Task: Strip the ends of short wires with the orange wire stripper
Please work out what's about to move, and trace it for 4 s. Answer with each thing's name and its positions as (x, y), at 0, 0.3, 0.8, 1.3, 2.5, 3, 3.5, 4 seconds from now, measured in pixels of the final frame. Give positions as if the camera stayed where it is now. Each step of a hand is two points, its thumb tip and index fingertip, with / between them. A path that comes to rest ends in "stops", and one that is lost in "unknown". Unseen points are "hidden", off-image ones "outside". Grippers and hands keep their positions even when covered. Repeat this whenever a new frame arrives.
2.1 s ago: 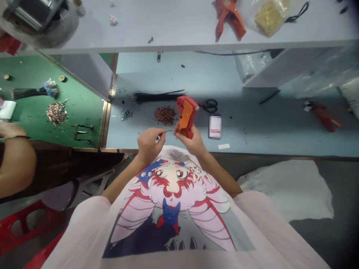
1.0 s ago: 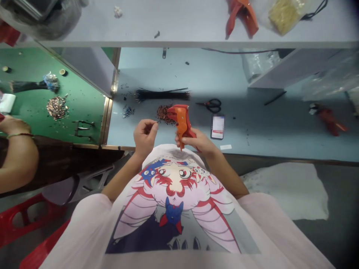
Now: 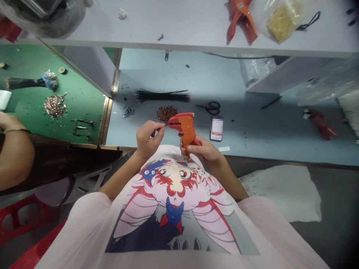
orange wire stripper: (187, 130) (184, 129) (195, 119) (192, 118) (187, 115) (185, 124) (184, 129) (186, 132)
short black wire: (159, 129) (158, 129) (159, 130) (165, 136) (154, 127) (157, 121) (171, 132) (172, 135)
left hand: (164, 129)/(165, 128) (163, 128)/(164, 127) (161, 131)/(162, 130) (167, 137)/(169, 137) (156, 120)/(157, 123) (161, 120)/(162, 122) (173, 134)/(173, 133) (176, 137)/(177, 136)
right hand: (187, 149)/(183, 146) (183, 145)/(187, 147) (184, 140)/(183, 131) (180, 133)/(182, 130) (182, 128)/(183, 121) (187, 136)/(179, 133) (187, 143)/(178, 140) (190, 148)/(181, 147)

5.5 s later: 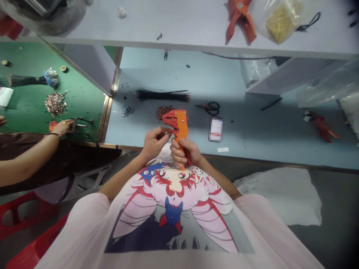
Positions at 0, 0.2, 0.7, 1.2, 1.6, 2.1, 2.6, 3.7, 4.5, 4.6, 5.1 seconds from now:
orange wire stripper: (181, 129) (181, 126) (188, 132) (185, 136) (184, 136) (182, 137) (182, 132) (201, 117) (165, 136) (164, 135) (181, 127)
short black wire: (168, 132) (164, 130) (155, 126) (155, 126) (157, 129) (158, 131) (156, 130) (156, 132) (147, 125) (149, 126) (150, 120)
left hand: (171, 134)/(172, 133) (167, 130)/(168, 130) (159, 127)/(160, 126) (157, 126)/(159, 124) (160, 130)/(163, 128) (162, 131)/(164, 130) (159, 130)/(161, 130) (155, 134)/(157, 134) (148, 126)/(146, 128) (150, 127)/(148, 128) (152, 121)/(151, 121)
right hand: (179, 138)/(179, 147) (179, 131)/(177, 138) (183, 147)/(182, 140) (183, 151)/(178, 146) (183, 152)/(177, 148) (179, 153)/(176, 153) (177, 147)/(184, 156) (185, 129)/(188, 126) (171, 143)/(170, 140) (170, 141)/(169, 139) (178, 140)/(176, 135)

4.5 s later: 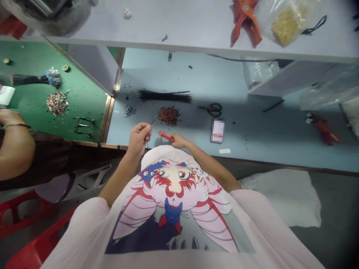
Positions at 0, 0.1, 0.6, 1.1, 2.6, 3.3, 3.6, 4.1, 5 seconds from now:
orange wire stripper: (167, 137) (166, 136) (185, 128) (188, 132) (185, 135) (205, 124) (204, 123) (204, 105) (186, 125)
short black wire: (150, 126) (153, 127) (154, 122) (160, 129) (158, 133) (165, 137) (168, 141) (144, 127) (159, 126)
left hand: (152, 128)/(149, 129) (154, 128)/(152, 129) (156, 123)/(155, 123) (163, 129)/(164, 129) (160, 134)/(162, 132) (165, 140)/(167, 138) (167, 143)/(170, 142) (145, 129)/(144, 129) (161, 126)/(160, 126)
right hand: (173, 144)/(172, 141) (172, 142)/(171, 140) (181, 141)/(179, 136) (186, 153)/(178, 146) (180, 152)/(186, 155) (183, 141)/(185, 132) (181, 137)/(183, 134) (191, 118)/(195, 114) (184, 137)/(177, 132)

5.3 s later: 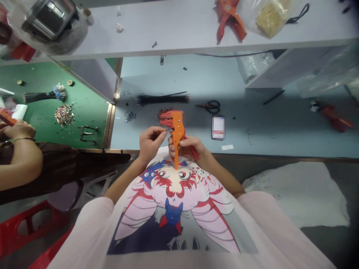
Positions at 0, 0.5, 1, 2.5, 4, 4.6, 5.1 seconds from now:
orange wire stripper: (177, 130) (182, 133) (181, 133) (178, 124) (185, 117) (192, 130) (183, 125)
short black wire: (165, 131) (169, 136) (169, 136) (157, 132) hidden (136, 145) (161, 118)
left hand: (166, 132)/(165, 132) (172, 138)/(175, 137) (172, 138)/(175, 137) (161, 133)/(161, 130) unknown
right hand: (181, 144)/(173, 141) (186, 149)/(177, 148) (186, 146)/(178, 148) (178, 124)/(177, 127) (181, 122)/(182, 122) (187, 138)/(188, 137) (185, 138)/(181, 128)

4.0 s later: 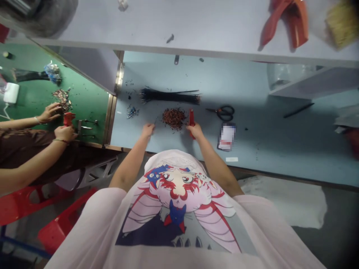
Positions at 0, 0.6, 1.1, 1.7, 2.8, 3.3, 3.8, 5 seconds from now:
orange wire stripper: (192, 122) (198, 138) (190, 138) (203, 167) (178, 149) (172, 148) (169, 145) (164, 142)
short black wire: hidden (137, 145) (166, 128) (172, 157) (160, 160) (147, 151) (151, 142) (132, 134)
right hand: (187, 127)/(188, 126) (191, 146)/(192, 144) (189, 153)/(187, 141) (197, 185)/(189, 168) (177, 164)/(178, 150) (169, 158)/(172, 151) (165, 152)/(166, 148) (155, 153)/(159, 147)

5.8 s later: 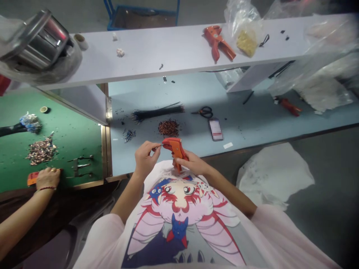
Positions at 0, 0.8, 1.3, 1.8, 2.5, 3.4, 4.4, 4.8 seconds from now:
orange wire stripper: (177, 151) (179, 152) (180, 154) (183, 155) (184, 151) (184, 154) (200, 140) (197, 142)
short black wire: (158, 146) (159, 148) (160, 150) (164, 152) (160, 146) (163, 149) (173, 155) (174, 157)
left hand: (160, 148)/(161, 147) (161, 149)/(163, 147) (162, 151)/(164, 149) (165, 152)/(167, 151) (161, 148)/(163, 147) (165, 150)/(166, 149) (170, 158)/(174, 157) (172, 159)/(175, 158)
right hand: (176, 159)/(173, 157) (176, 160)/(176, 165) (177, 162)/(178, 168) (179, 162)/(185, 171) (181, 167)/(179, 162) (179, 167)/(182, 171) (183, 156)/(184, 151) (182, 154)/(182, 152)

